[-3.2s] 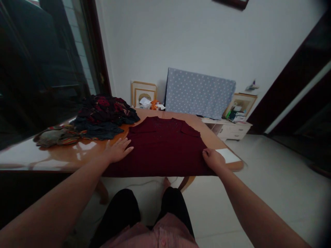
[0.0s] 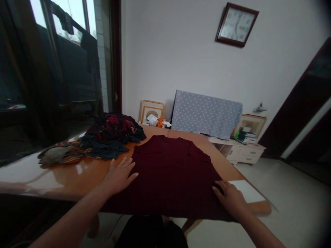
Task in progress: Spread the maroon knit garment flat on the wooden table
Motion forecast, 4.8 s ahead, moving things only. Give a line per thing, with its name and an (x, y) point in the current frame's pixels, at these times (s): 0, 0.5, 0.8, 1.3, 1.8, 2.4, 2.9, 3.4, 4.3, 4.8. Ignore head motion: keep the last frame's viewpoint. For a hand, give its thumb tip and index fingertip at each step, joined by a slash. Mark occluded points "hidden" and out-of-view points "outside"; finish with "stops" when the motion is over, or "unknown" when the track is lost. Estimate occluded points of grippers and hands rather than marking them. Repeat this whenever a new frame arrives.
left hand: (139, 174)/(138, 164) (154, 195)/(157, 179) (154, 195)/(156, 179) (166, 187)/(166, 174) (166, 189)/(166, 176) (147, 167)/(140, 159) (145, 169)/(138, 159) (144, 169)/(138, 159) (146, 170)/(138, 160) (145, 171)/(138, 161)
right hand: (214, 188)/(214, 183) (197, 197)/(194, 186) (192, 198)/(190, 184) (174, 185)/(174, 173) (178, 185)/(181, 174) (178, 185)/(181, 174) (182, 181)/(183, 173) (205, 180)/(210, 174) stops

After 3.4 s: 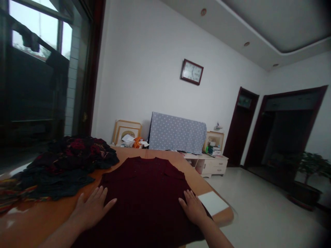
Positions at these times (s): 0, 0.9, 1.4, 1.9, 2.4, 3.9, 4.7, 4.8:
maroon knit garment: (146, 198) (147, 198) (147, 200) (148, 199) (147, 191) stops
left hand: (114, 202)/(108, 190) (116, 203)/(108, 192) (115, 205)/(107, 193) (115, 205)/(107, 193) (118, 191)/(113, 183) (116, 196)/(116, 189) stops
right hand: (181, 201)/(185, 193) (180, 201)/(184, 193) (180, 201)/(185, 193) (180, 201)/(185, 193) (177, 190)/(181, 185) unknown

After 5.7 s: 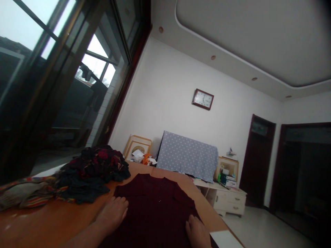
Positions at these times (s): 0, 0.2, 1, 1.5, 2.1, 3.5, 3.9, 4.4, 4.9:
maroon knit garment: (155, 213) (155, 213) (155, 215) (154, 218) (154, 223) (153, 218) (155, 212) (156, 202) (157, 198)
left hand: (126, 208)/(127, 210) (126, 208)/(127, 209) (127, 207)/(126, 210) (127, 208)/(126, 209) (129, 206)/(128, 207) (136, 201)/(131, 193) (136, 201)/(131, 192) (135, 201)/(130, 193) (133, 195)/(131, 192)
right hand: (190, 222)/(190, 225) (190, 222)/(190, 224) (190, 222)/(190, 224) (190, 223)/(190, 225) (190, 220)/(192, 225) (186, 214)/(191, 209) (186, 213)/(191, 209) (186, 213)/(190, 209) (188, 208)/(189, 210)

